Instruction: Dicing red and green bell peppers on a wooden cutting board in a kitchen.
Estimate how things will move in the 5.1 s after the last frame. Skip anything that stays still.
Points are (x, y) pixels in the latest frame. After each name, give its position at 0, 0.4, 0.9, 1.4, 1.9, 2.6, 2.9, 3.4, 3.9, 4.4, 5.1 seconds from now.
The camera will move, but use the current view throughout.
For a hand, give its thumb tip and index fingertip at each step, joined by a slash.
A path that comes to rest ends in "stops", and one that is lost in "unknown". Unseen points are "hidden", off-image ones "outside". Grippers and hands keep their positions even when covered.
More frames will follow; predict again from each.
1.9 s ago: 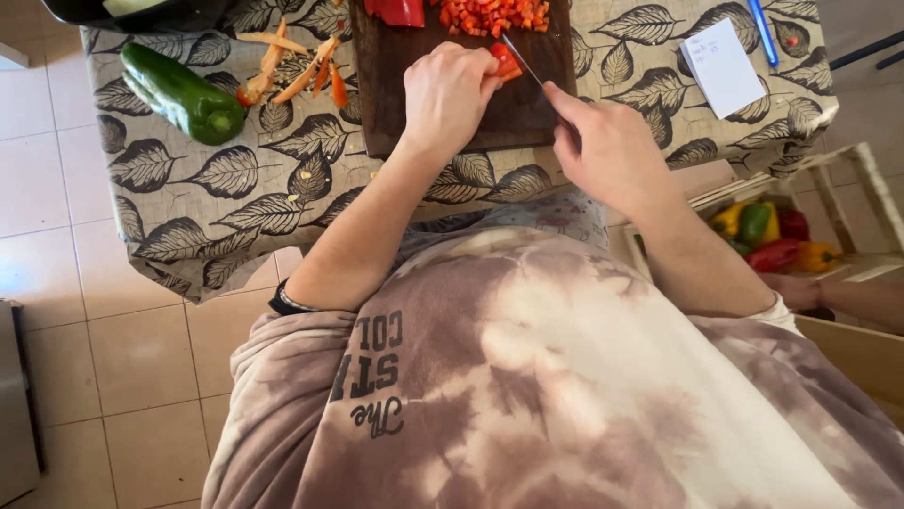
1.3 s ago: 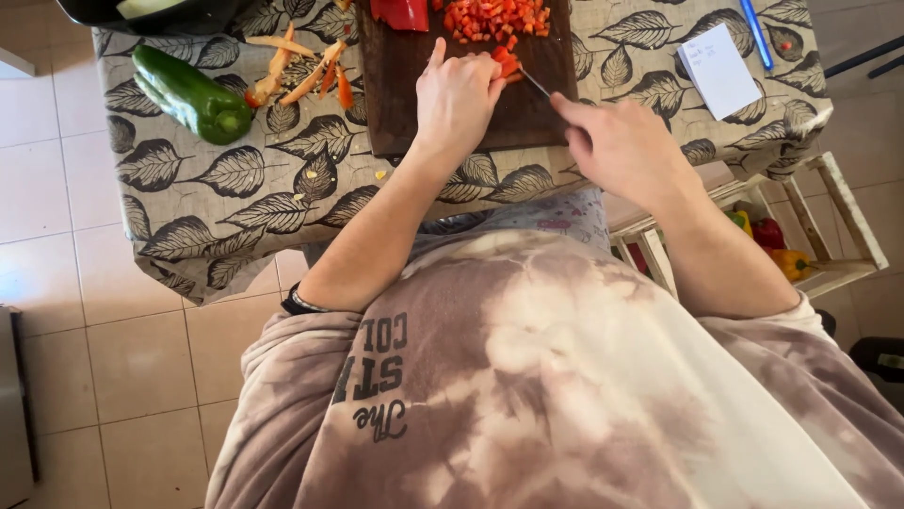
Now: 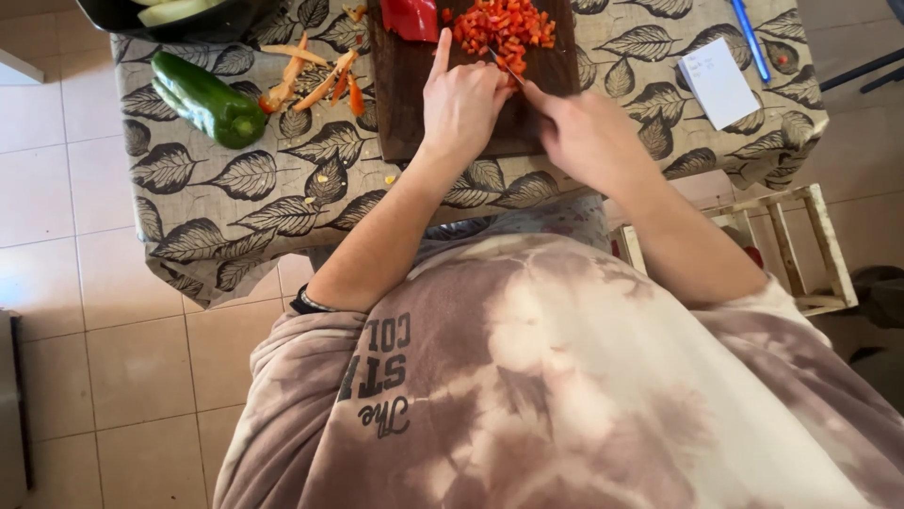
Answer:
wooden-handled knife: (520, 82) (506, 73) (533, 87) (526, 92) (506, 75) (498, 64) (518, 83) (526, 91) (526, 94) (521, 98) (550, 98)
bunch of red pepper strips: (507, 79) (505, 77) (497, 85) (496, 78) (496, 79) (496, 71) (492, 76) (494, 78) (496, 81) (495, 83) (485, 79)
left hand: (507, 84)/(498, 91) (504, 84)/(496, 87) (498, 98)/(485, 75) (498, 86)/(491, 88) (499, 87)/(491, 86) (497, 82)/(488, 80) (491, 83)/(484, 85) (499, 87)/(486, 86) (497, 88)/(488, 88) (494, 89)/(486, 90) (479, 81)/(475, 80)
right hand: (544, 120)/(524, 82) (538, 118)/(518, 78) (559, 133)/(539, 92) (549, 126)/(527, 91) (539, 124)/(517, 84) (533, 109)/(509, 72) (546, 124)/(519, 80) (547, 126)/(525, 88) (551, 134)/(530, 95) (547, 138)/(524, 100) (580, 139)/(552, 105)

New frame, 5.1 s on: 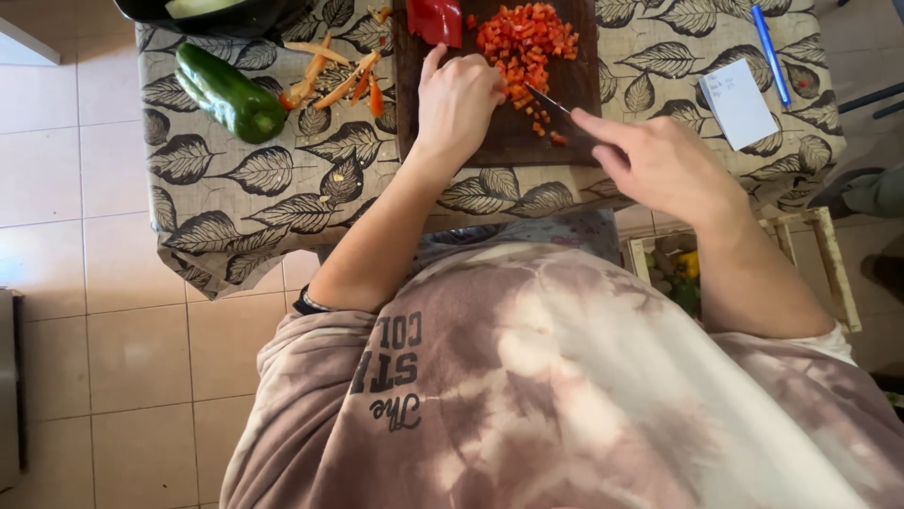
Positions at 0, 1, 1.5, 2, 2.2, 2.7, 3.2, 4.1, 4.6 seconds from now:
wooden-handled knife: (568, 112) (536, 122) (532, 106) (606, 118) (570, 49) (600, 39) (583, 45) (540, 71) (590, 69)
large red bell pepper piece: (435, 20) (435, 20) (435, 20) (435, 20) (435, 20) outside outside outside outside
pile of diced red pepper: (525, 41) (525, 41) (525, 41) (525, 41) (535, 20) (529, 29) (534, 36) (523, 29) (529, 24)
left hand: (498, 91)/(494, 90) (506, 105)/(502, 111) (505, 105)/(500, 107) outside (495, 31)/(497, 24) (492, 38)/(483, 29) (487, 22)/(501, 14) unknown
right hand: (595, 153)/(570, 119) (572, 162)/(544, 122) (571, 140)/(540, 106) (627, 131)/(625, 112) (587, 58)/(592, 44) (632, 48)/(626, 38) (605, 62)/(607, 43) (549, 87)/(563, 66) (600, 92)/(611, 75)

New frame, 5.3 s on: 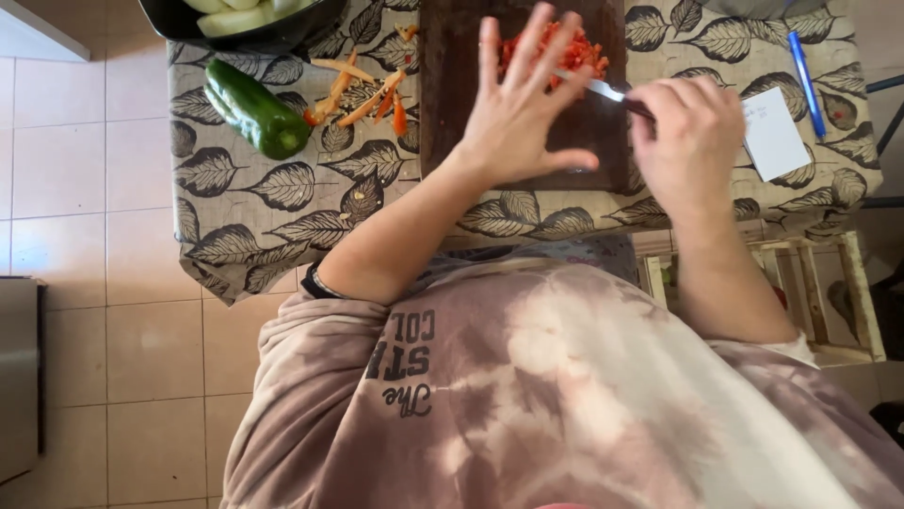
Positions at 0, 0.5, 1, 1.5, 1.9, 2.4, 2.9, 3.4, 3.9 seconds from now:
wooden-handled knife: (619, 96) (618, 141) (561, 117) (539, 96) (565, 108) (544, 100) (537, 98) (536, 96) (550, 106)
large red bell pepper piece: (497, 79) (508, 115) (521, 107) (522, 100) (521, 98) (520, 97) (515, 106) (514, 99) (511, 94)
left hand: (602, 167)/(589, 65) (480, 100)/(499, 91) (499, 136)/(509, 105) (492, 133)/(505, 98) (494, 128)/(507, 93) (490, 122)/(515, 91) (494, 116)/(515, 116) (494, 114)/(507, 109) (494, 114)/(504, 106)
right hand: (647, 112)/(642, 104) (627, 165)/(634, 144) (590, 158)/(566, 111) (564, 130)/(542, 89) (592, 144)/(568, 110) (574, 138)/(548, 100) (566, 132)/(541, 94) (568, 131)/(542, 94) (579, 146)/(552, 110)

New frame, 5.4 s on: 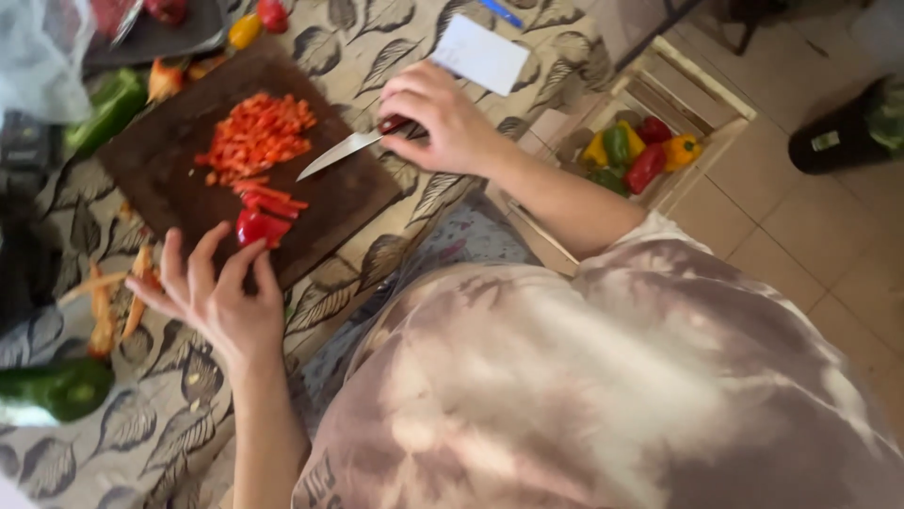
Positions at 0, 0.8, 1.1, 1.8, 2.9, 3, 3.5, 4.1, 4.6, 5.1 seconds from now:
wooden-handled knife: (364, 140) (365, 157) (364, 153) (375, 151) (352, 156) (349, 155) (343, 158) (256, 226) (248, 227) (239, 231)
left hand: (256, 258)/(264, 260) (232, 272)/(237, 273) (233, 275)/(238, 276) (236, 275)/(240, 283) (233, 301)/(244, 294) (231, 327)/(233, 316) (232, 265)/(236, 252) (250, 245)/(258, 232) (248, 242)/(257, 232) (248, 243)/(254, 239)
right hand: (376, 138)/(384, 119) (382, 144)/(377, 123) (382, 140)/(379, 120) (450, 91)/(479, 73) (392, 170)/(386, 151) (386, 167)/(383, 150) (378, 159)/(363, 141) (316, 232)/(272, 212) (313, 234)/(262, 210) (303, 240)/(253, 218)

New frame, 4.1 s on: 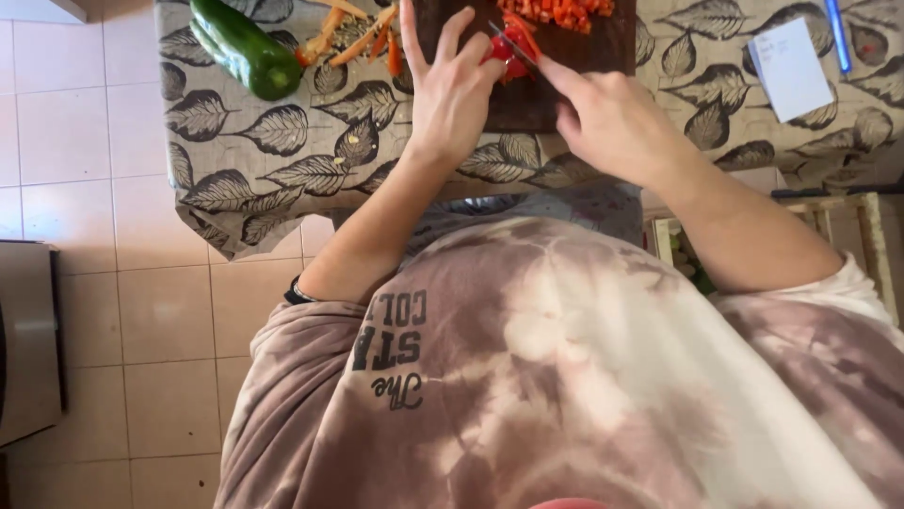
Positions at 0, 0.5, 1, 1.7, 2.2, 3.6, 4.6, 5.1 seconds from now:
wooden-handled knife: (533, 61) (517, 57) (510, 54) (550, 97) (533, 76) (547, 26) outside (617, 37)
large red bell pepper piece: (510, 55) (510, 54) (507, 57) (510, 54) (514, 43) (496, 30) (520, 20) (542, 13)
left hand: (488, 75)/(499, 69) (486, 71)/(497, 68) (487, 73)/(492, 72) (478, 76)/(487, 73) (483, 64)/(487, 60) (487, 36)/(483, 11) (523, 57)/(490, 6) (543, 44)/outside
right hand: (565, 107)/(546, 58) (554, 107)/(531, 50) (544, 105)/(521, 51) (584, 134)/(551, 87) (578, 110)/(539, 71) (552, 62)/outside (633, 35)/outside (636, 76)/(626, 33)

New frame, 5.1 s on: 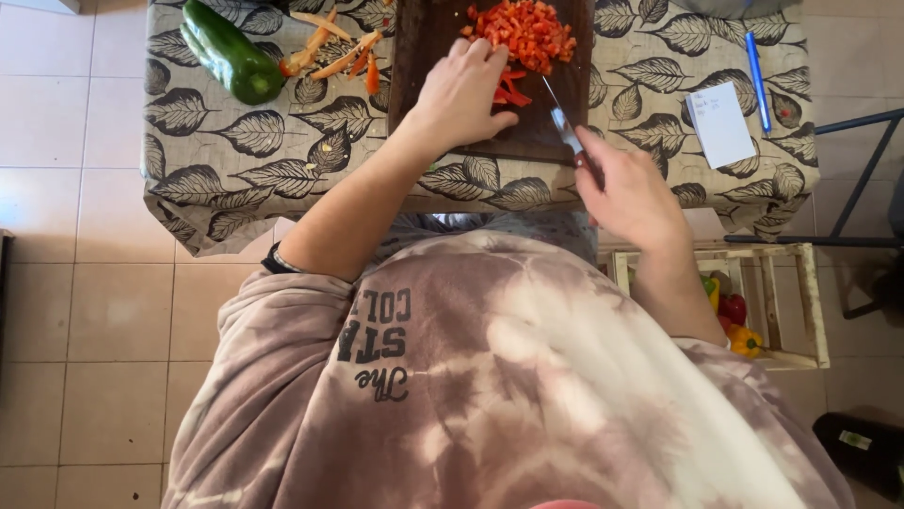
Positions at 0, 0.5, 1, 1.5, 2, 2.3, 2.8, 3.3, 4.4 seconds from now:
wooden-handled knife: (566, 129) (555, 113) (541, 91) (548, 90) (528, 87) (522, 86) (537, 121) (536, 103) (512, 87)
left hand: (505, 117)/(497, 49) (503, 103)/(490, 38) (498, 91)/(490, 88) (503, 91)/(490, 90) (503, 91)/(491, 90) (504, 92)/(491, 92) (505, 95)/(493, 95) (505, 94)/(497, 91) (505, 106)/(495, 95)
right hand: (582, 164)/(576, 125) (563, 151)/(564, 110) (561, 140)/(548, 95) (567, 143)/(552, 98) (554, 139)/(538, 92) (550, 142)/(535, 94) (557, 160)/(540, 112) (558, 156)/(541, 108) (537, 140)/(521, 91)

